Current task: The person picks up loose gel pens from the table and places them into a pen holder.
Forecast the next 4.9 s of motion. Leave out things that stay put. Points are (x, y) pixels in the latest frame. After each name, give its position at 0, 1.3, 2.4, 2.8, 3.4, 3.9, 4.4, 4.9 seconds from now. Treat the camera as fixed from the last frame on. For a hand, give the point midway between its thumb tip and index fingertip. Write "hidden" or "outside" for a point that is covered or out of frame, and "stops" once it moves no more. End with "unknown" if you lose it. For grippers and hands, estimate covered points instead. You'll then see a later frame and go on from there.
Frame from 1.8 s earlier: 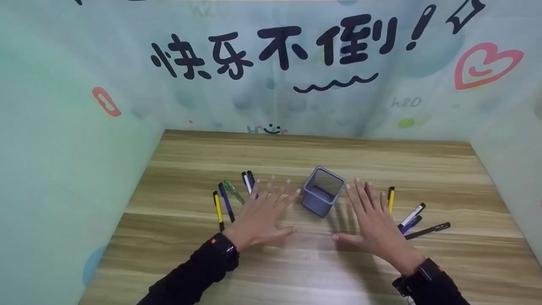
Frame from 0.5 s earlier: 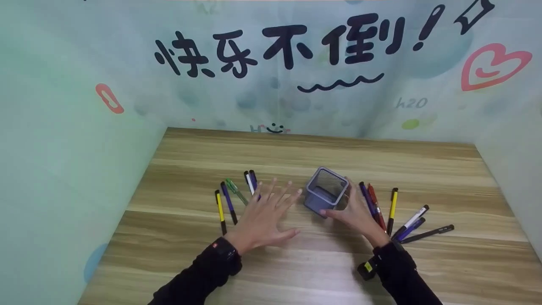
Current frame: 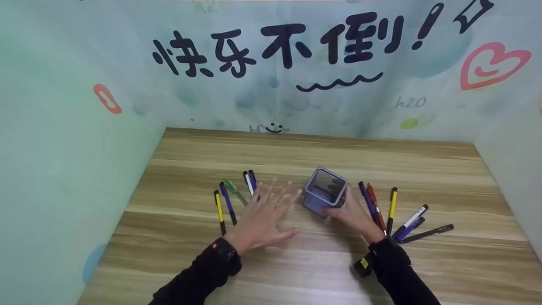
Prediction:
square mesh pen holder: (324, 191) (319, 221) (321, 233) stops
yellow pen with black grip: (219, 212) (219, 212) (219, 212) (220, 215) (216, 213) (230, 202) (275, 199) (306, 215)
left hand: (298, 204) (293, 204) (231, 193) (219, 197) (215, 202) (232, 192) (276, 192) (306, 210)
right hand: (327, 189) (319, 218) (322, 231) stops

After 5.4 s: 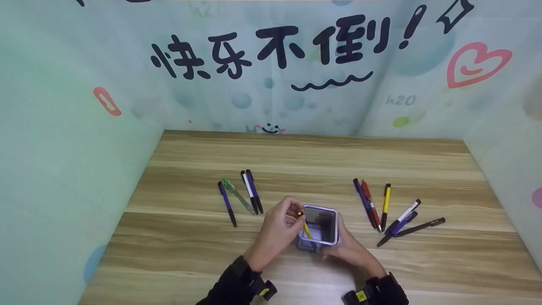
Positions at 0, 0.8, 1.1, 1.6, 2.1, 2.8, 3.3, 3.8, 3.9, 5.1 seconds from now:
blue pen with black grip: (227, 204) (227, 204) (227, 204) (226, 199) (228, 202) (227, 207) (240, 196) (279, 197) (292, 202) (326, 226)
left hand: (302, 207) (282, 202) (262, 198) (236, 194) (232, 196) (229, 197) (236, 185) (280, 191) (292, 196) (306, 211)

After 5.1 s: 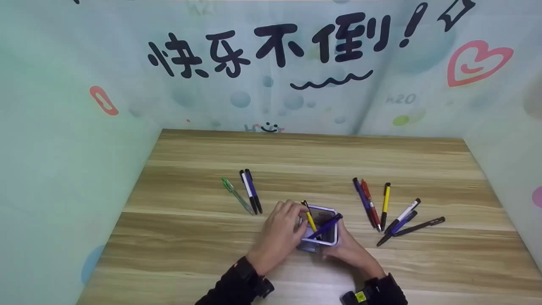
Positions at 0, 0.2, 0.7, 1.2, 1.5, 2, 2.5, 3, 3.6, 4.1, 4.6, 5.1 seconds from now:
green gel pen: (238, 196) (238, 196) (238, 196) (238, 196) (237, 195) (232, 194) (234, 199) (244, 197) (284, 191) (301, 208) (308, 213) (308, 213)
left hand: (306, 211) (305, 211) (292, 203) (258, 190) (242, 189) (240, 195) (234, 194) (243, 178) (279, 174) (298, 191) (299, 201) (296, 200)

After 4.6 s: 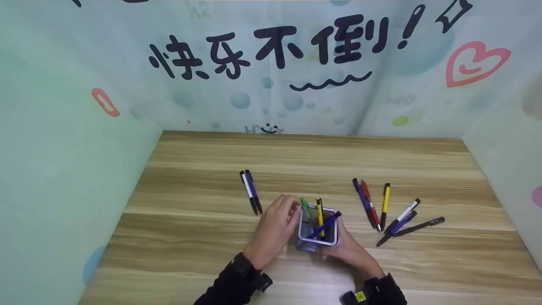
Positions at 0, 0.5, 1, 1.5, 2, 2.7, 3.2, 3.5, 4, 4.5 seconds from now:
white pen with black grip: (249, 192) (249, 192) (249, 192) (249, 191) (246, 193) (247, 195) (266, 185) (282, 189) (303, 205) (305, 221)
left hand: (299, 201) (296, 201) (273, 192) (252, 182) (252, 188) (248, 183) (264, 178) (282, 181) (304, 197) (313, 209)

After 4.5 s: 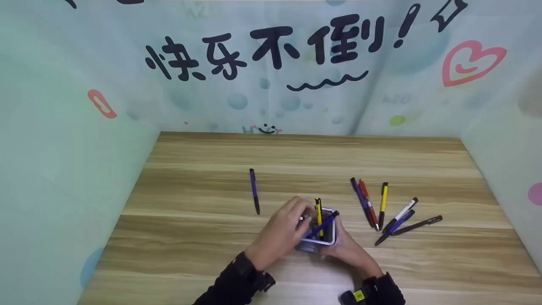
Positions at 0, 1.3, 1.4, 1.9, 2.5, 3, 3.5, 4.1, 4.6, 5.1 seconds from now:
white pen with black grip: (303, 221) (309, 238) (310, 238) (316, 239) (315, 234) stops
blue pen with black grip: (255, 191) (255, 191) (255, 191) (255, 191) (255, 191) (255, 191) (252, 190) (258, 190) (269, 186) (288, 200)
left hand: (311, 209) (314, 235) (316, 235) (319, 233) (269, 190) (265, 189) (261, 182) (256, 187) (266, 187) (293, 201)

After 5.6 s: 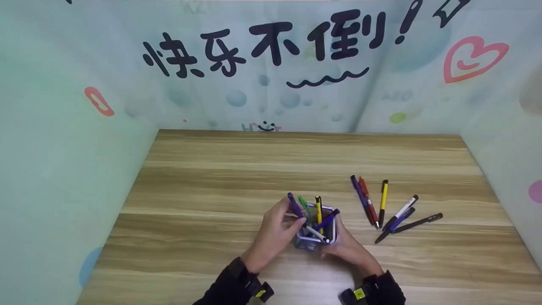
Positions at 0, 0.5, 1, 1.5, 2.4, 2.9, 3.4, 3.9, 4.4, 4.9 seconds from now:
left hand: (302, 207) (300, 209) (297, 205) (294, 205) (306, 221) (313, 215) stops
right hand: (319, 225) (319, 224) (319, 224) (319, 225) (318, 224) (318, 221) (321, 217) (381, 209) (421, 216) (412, 223)

